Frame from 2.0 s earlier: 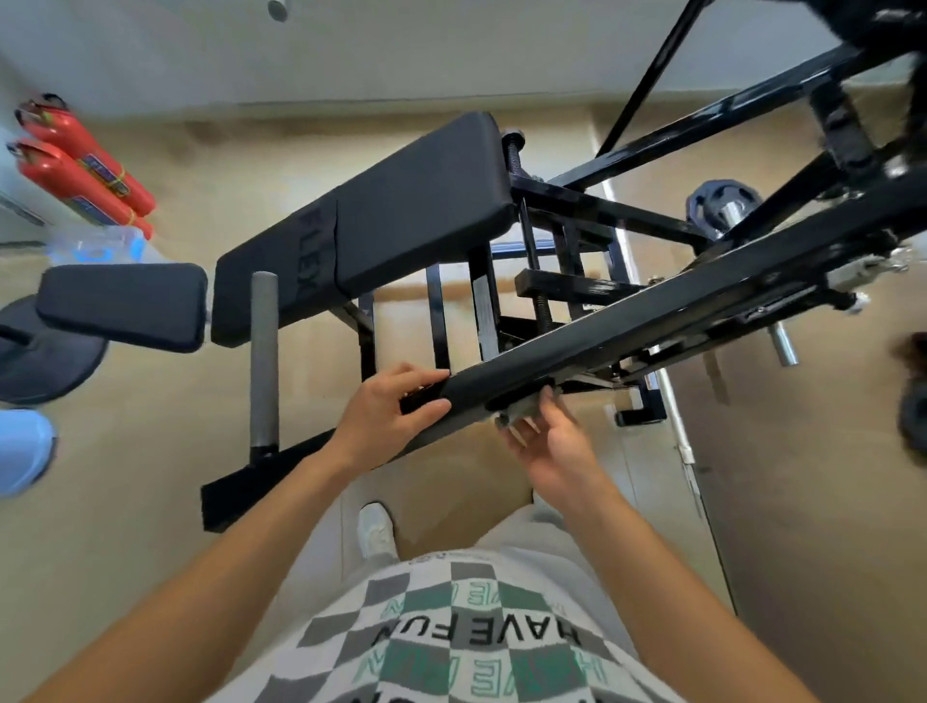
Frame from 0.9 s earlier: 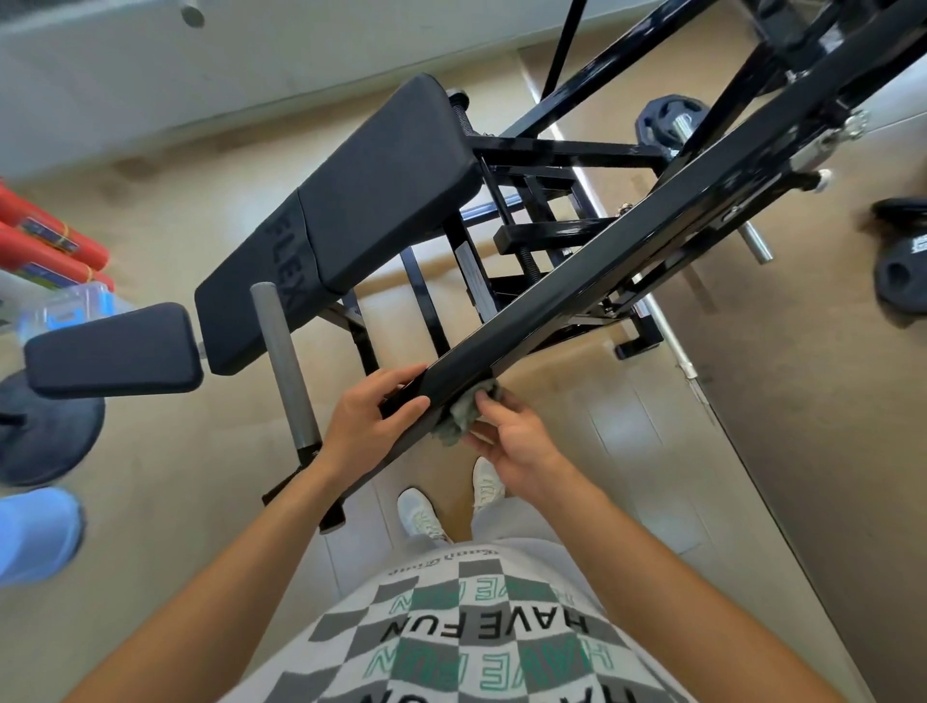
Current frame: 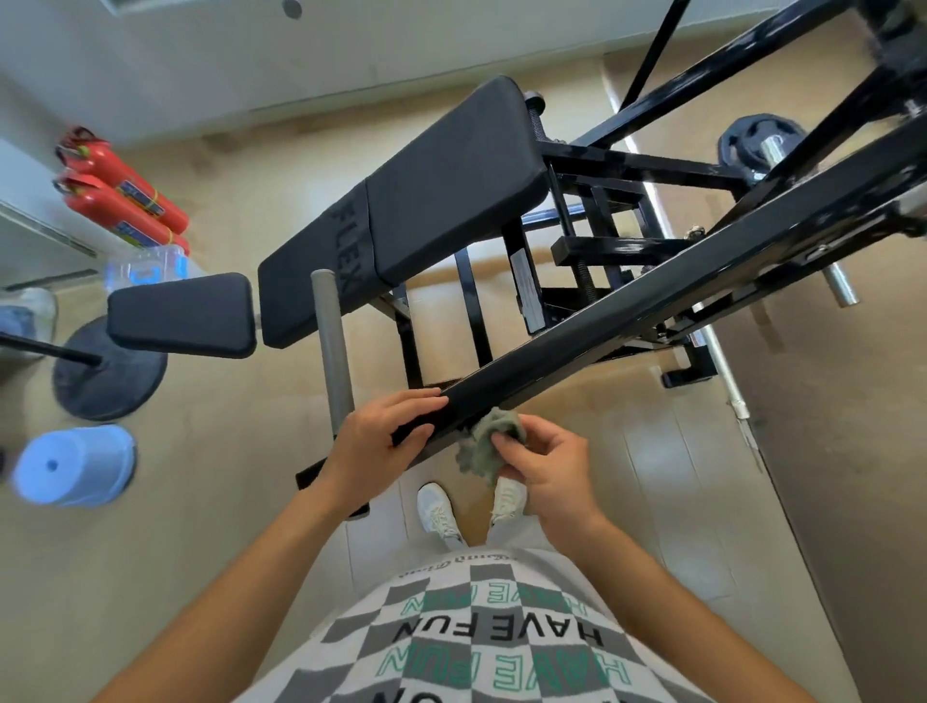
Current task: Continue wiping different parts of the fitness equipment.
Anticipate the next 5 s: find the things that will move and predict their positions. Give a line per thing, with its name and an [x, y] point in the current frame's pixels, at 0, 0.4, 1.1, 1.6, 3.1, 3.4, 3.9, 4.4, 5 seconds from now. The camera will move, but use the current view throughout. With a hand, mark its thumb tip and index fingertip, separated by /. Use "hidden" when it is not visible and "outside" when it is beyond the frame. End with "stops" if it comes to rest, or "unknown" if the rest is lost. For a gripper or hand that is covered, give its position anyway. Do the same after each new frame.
gray-green cleaning cloth: [488, 441] [445, 392] [443, 405] [401, 406] [733, 231] [637, 275] [564, 262] [523, 281] [533, 280]
left hand: [425, 425]/[439, 398] [360, 452]/[350, 422] [356, 452]/[344, 422] [351, 453]/[343, 424] [565, 358]/[549, 340] [569, 301]/[555, 324] [572, 258]/[556, 255] [497, 285]/[490, 286] [526, 278]/[516, 277]
right hand: [495, 436]/[491, 417] [443, 433]/[429, 409] [439, 409]/[426, 386] [411, 455]/[395, 436] [727, 269]/[718, 253] [638, 272]/[629, 270] [567, 253]/[560, 260] [538, 266]/[533, 264] [540, 281]/[547, 273]

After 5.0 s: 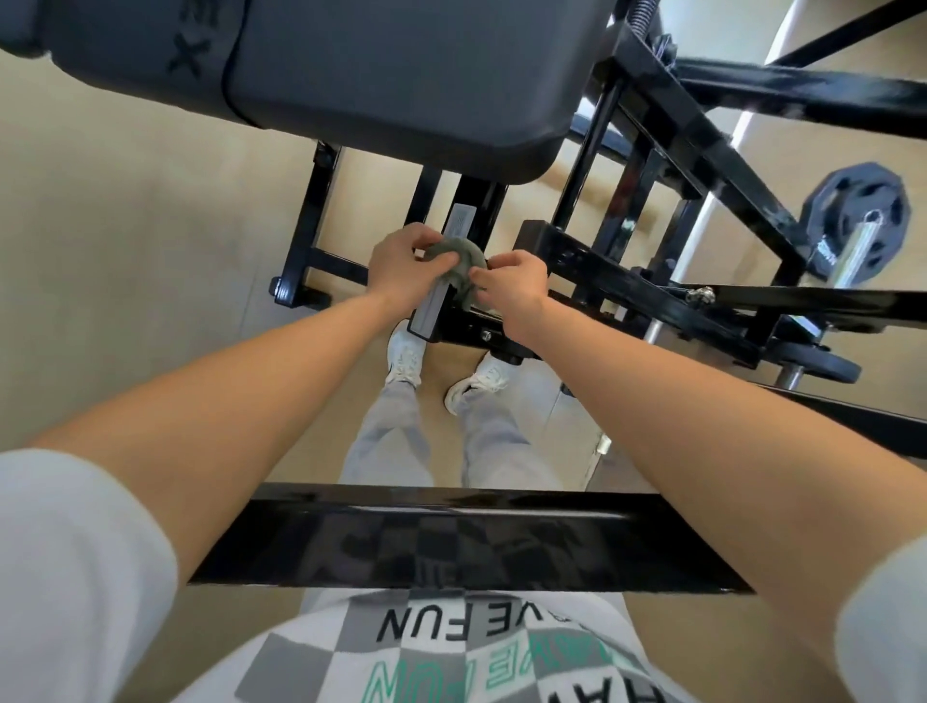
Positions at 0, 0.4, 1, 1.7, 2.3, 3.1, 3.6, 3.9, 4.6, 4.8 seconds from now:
gray-green cleaning cloth: [461, 262] [476, 214] [434, 307] [476, 298] [585, 260] [584, 261] [580, 263] [614, 276] [673, 312] [686, 317]
left hand: [453, 255]/[444, 242] [466, 195]/[459, 198] [423, 315]/[410, 314] [468, 295]/[454, 293] [569, 247]/[574, 241] [569, 255]/[563, 252] [560, 251]/[562, 241] [599, 261]/[599, 252] [669, 297]/[671, 288] [685, 301]/[695, 297]
right hand: [468, 272]/[486, 264] [484, 224]/[495, 219] [447, 314]/[456, 306] [482, 286]/[487, 280] [589, 262]/[591, 257] [605, 261]/[611, 247] [598, 256]/[605, 250] [632, 274]/[639, 269] [685, 323]/[694, 316] [703, 334]/[706, 323]

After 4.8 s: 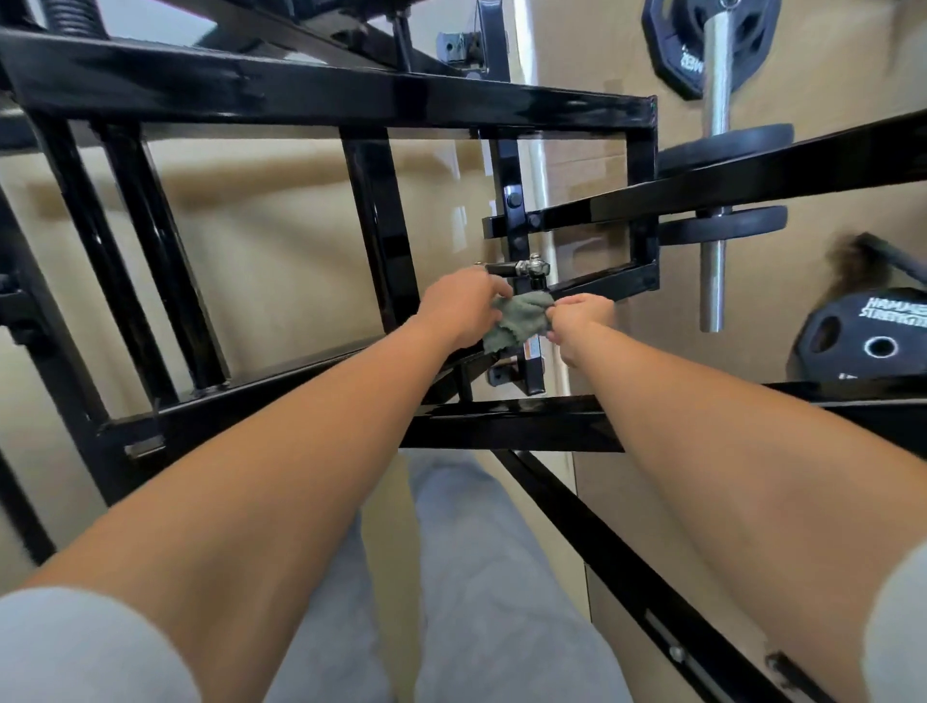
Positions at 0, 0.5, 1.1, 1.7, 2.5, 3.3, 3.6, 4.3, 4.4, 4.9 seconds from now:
gray-green cleaning cloth: [519, 317] [481, 333] [310, 394] [386, 370] [339, 209] [154, 72] [191, 89] [396, 103] [426, 103] [509, 110]
left hand: [498, 309]/[512, 291] [460, 326]/[473, 309] [274, 384]/[295, 368] [361, 355]/[364, 342] [299, 227]/[298, 211] [81, 8]/outside [147, 46]/[143, 13] [383, 71]/[396, 49] [414, 69]/[427, 53] [495, 79]/[502, 76]
right hand: [555, 320]/[550, 306] [502, 317]/[517, 319] [328, 398]/[349, 397] [415, 357]/[430, 360] [371, 193]/[377, 189] [177, 86]/[178, 29] [209, 107]/[231, 88] [417, 132]/[428, 118] [442, 134]/[454, 119] [517, 134]/[529, 119]

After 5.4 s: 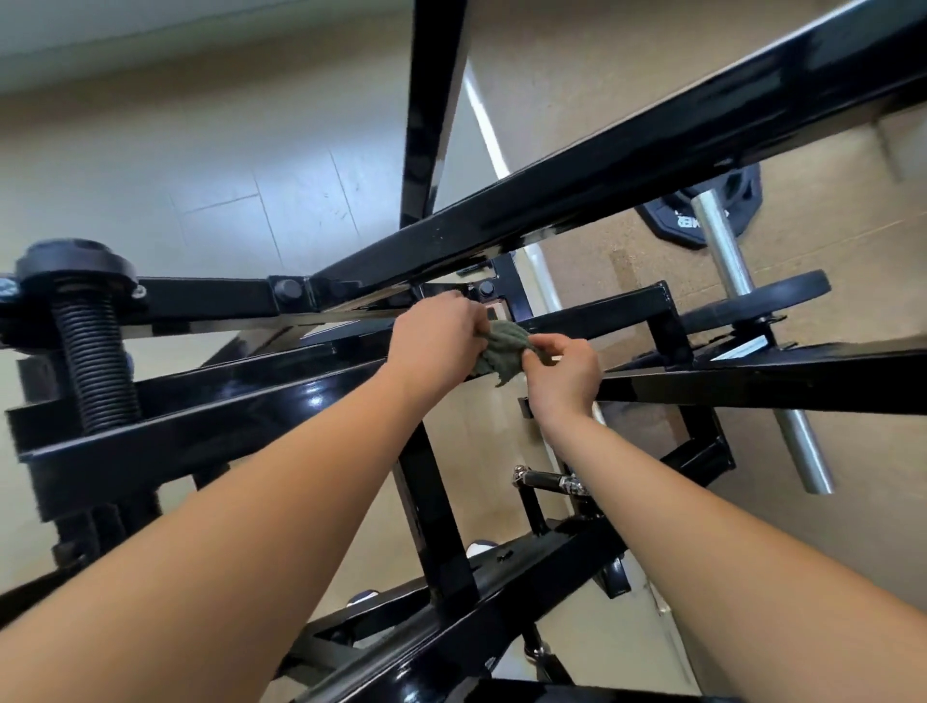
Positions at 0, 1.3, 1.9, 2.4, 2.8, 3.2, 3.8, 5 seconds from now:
gray-green cleaning cloth: [507, 348] [471, 352] [472, 364] [460, 355] [544, 333] [593, 316] [571, 325] [472, 485]
left hand: [484, 331]/[487, 321] [447, 338]/[449, 323] [438, 364]/[453, 332] [423, 393]/[428, 347] [433, 392]/[424, 346] [430, 394]/[422, 351] [425, 396]/[418, 353] [413, 499]/[417, 464]
right hand: [529, 348]/[528, 337] [501, 348]/[496, 344] [479, 395]/[507, 346] [481, 383]/[463, 326] [542, 365]/[546, 309] [594, 348]/[599, 296] [573, 352]/[562, 307] [498, 494]/[472, 462]

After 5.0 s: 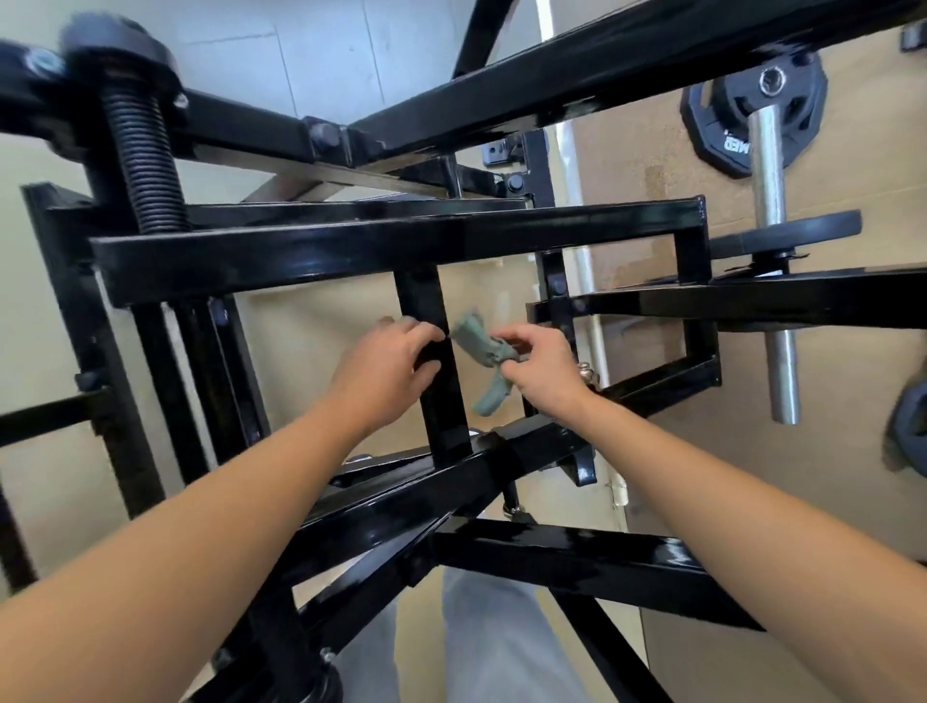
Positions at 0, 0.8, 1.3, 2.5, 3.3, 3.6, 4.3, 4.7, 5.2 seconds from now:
gray-green cleaning cloth: [487, 358] [430, 338] [422, 316] [439, 392] [434, 361] [431, 334] [445, 400] [491, 344] [578, 403]
left hand: [434, 358]/[441, 329] [408, 335]/[404, 342] [408, 316]/[405, 318] [443, 399]/[416, 396] [430, 363]/[412, 362] [427, 338]/[407, 337] [446, 404]/[420, 405] [480, 350]/[470, 346] [560, 405]/[567, 405]
right hand: [510, 368]/[489, 337] [446, 343]/[452, 322] [445, 319]/[448, 309] [450, 391]/[457, 369] [445, 359]/[453, 343] [442, 337]/[448, 323] [456, 393]/[461, 375] [512, 340]/[509, 325] [590, 412]/[586, 402]

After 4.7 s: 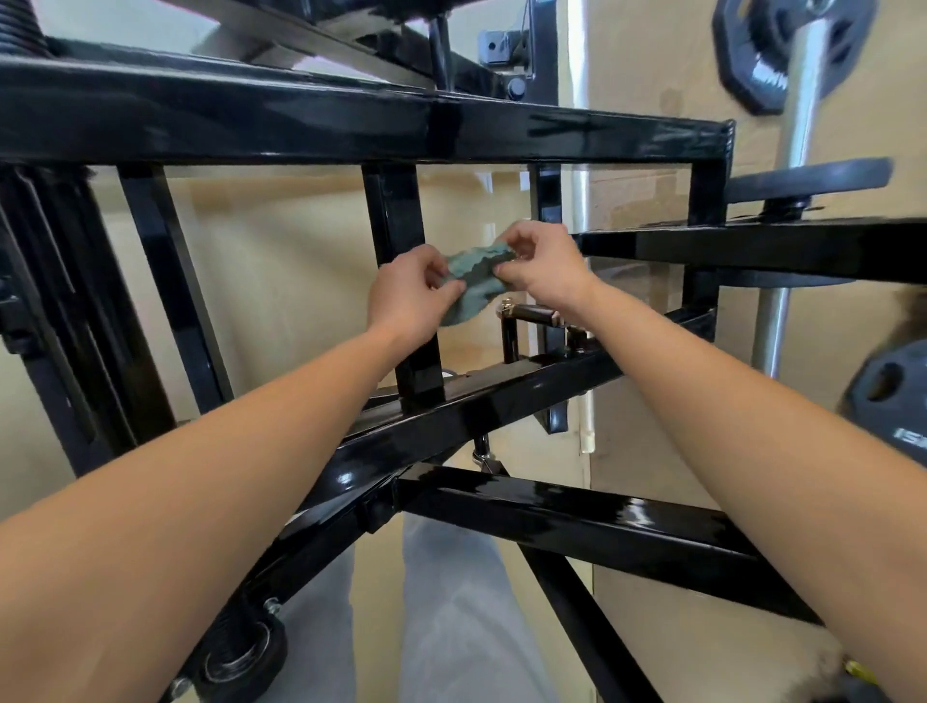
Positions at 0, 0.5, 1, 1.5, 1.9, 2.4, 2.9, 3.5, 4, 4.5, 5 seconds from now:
gray-green cleaning cloth: [475, 277] [567, 350] [605, 354] [601, 358] [791, 274] outside [828, 266] outside hidden outside outside
left hand: [461, 282]/[450, 277] [547, 352]/[554, 352] [576, 362]/[597, 349] [579, 373]/[582, 361] [749, 267]/[739, 274] outside [826, 233]/[826, 233] outside outside outside outside
right hand: [500, 273]/[498, 256] [579, 362]/[576, 350] [604, 371]/[607, 358] [595, 372]/[601, 364] [784, 294]/[812, 285] outside [835, 291]/[834, 277] outside unknown

